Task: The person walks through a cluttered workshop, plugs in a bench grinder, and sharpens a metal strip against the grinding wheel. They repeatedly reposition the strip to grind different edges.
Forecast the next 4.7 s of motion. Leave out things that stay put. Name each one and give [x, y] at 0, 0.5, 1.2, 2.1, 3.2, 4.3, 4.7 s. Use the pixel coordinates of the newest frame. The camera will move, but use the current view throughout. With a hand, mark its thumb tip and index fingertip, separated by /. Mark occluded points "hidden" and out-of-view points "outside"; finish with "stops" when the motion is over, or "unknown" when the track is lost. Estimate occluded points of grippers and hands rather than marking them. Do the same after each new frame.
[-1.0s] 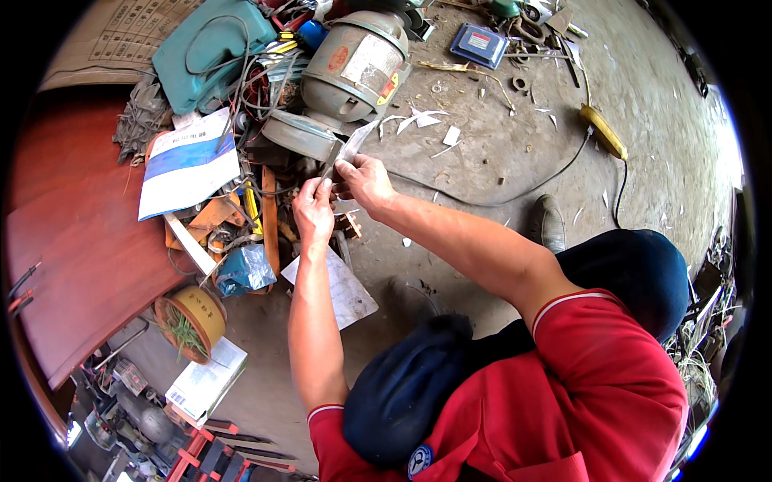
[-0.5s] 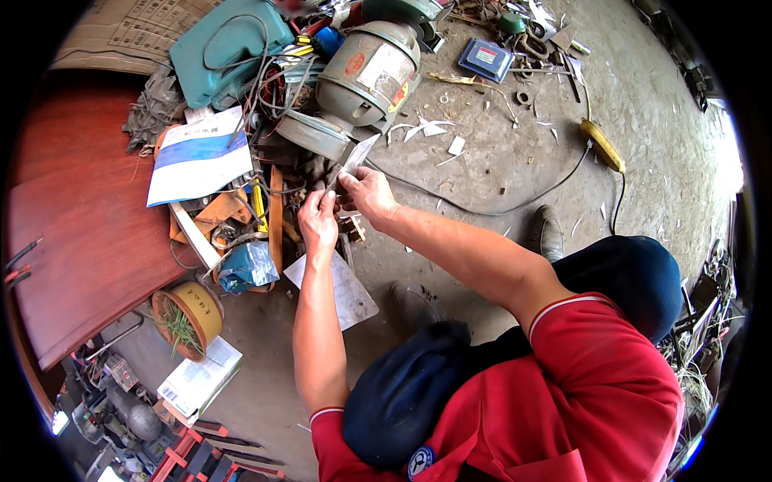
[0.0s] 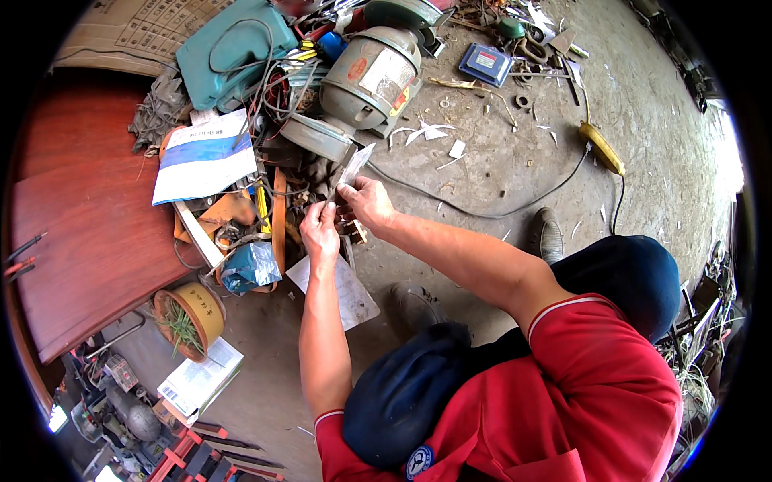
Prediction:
flat metal strip: [349, 175] [359, 161] [354, 170] [358, 175] stops
left hand: [330, 204]/[333, 204] [339, 189]/[341, 191] [336, 203]/[336, 203] [354, 207]/[357, 215] stops
right hand: [340, 187]/[340, 195] [350, 171]/[348, 179] [347, 183]/[345, 190] [361, 168]/[359, 176] [355, 177]/[353, 185] [355, 177]/[353, 184] [358, 171]/[356, 180]

